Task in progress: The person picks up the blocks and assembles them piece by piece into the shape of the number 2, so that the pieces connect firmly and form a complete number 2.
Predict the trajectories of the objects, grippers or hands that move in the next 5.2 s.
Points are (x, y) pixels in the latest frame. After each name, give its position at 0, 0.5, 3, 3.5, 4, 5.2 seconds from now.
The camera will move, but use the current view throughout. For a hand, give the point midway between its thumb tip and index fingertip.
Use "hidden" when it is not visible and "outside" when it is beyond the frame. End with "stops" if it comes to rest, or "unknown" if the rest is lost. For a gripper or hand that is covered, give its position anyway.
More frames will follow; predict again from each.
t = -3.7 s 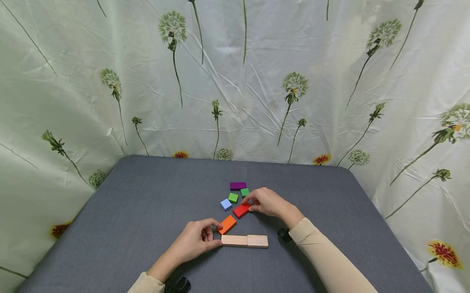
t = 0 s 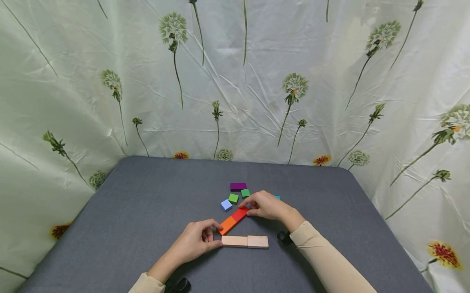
right hand: (240, 212) (242, 210) (244, 195) (245, 194) (248, 195) (251, 199)

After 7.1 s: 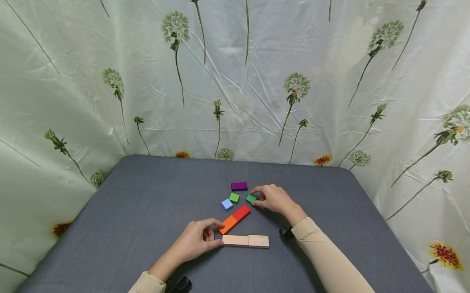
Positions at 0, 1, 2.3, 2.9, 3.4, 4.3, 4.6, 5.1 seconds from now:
right hand: (249, 200) (252, 204) (252, 204) (249, 204) (249, 204) (249, 204) (249, 204) (260, 198)

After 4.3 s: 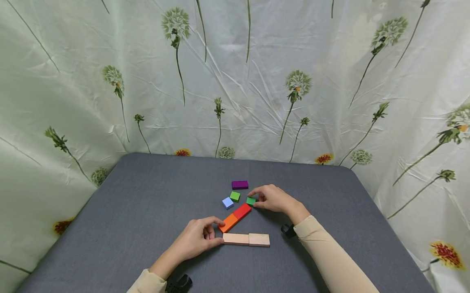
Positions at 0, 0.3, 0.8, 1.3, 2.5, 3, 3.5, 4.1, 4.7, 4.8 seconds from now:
teal square block: hidden hidden hidden (277, 196) (278, 196) (277, 196) (274, 193) (271, 192) (265, 192) (265, 192)
right hand: (249, 202) (249, 202) (261, 196) (272, 197) (279, 200) (278, 198) (274, 195) (270, 193) (265, 193) (264, 193)

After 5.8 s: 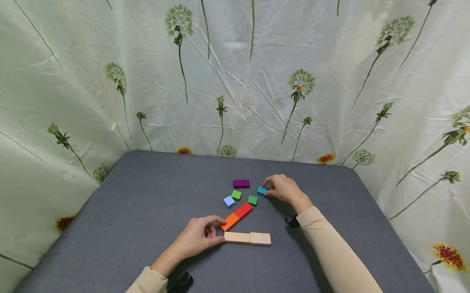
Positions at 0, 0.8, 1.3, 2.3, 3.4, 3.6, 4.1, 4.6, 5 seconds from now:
teal square block: (262, 190) (258, 191) (255, 191) (253, 192) stops
right hand: (262, 192) (258, 191) (254, 192) (252, 192) (251, 192) (251, 191) (239, 196) (230, 203) (230, 204)

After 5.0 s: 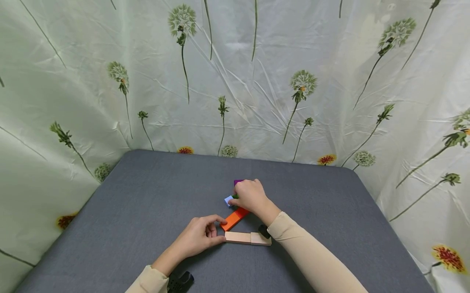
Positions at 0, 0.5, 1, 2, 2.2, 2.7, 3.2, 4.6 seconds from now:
light green square block: (236, 196) (237, 195) (239, 191) (246, 176) (248, 175) (251, 175) hidden (251, 172)
purple rectangular block: (239, 181) (239, 182) (239, 179) (246, 168) (248, 167) stops
right hand: (231, 203) (231, 203) (233, 195) (242, 180) (244, 179) (243, 179) (233, 187) (228, 192)

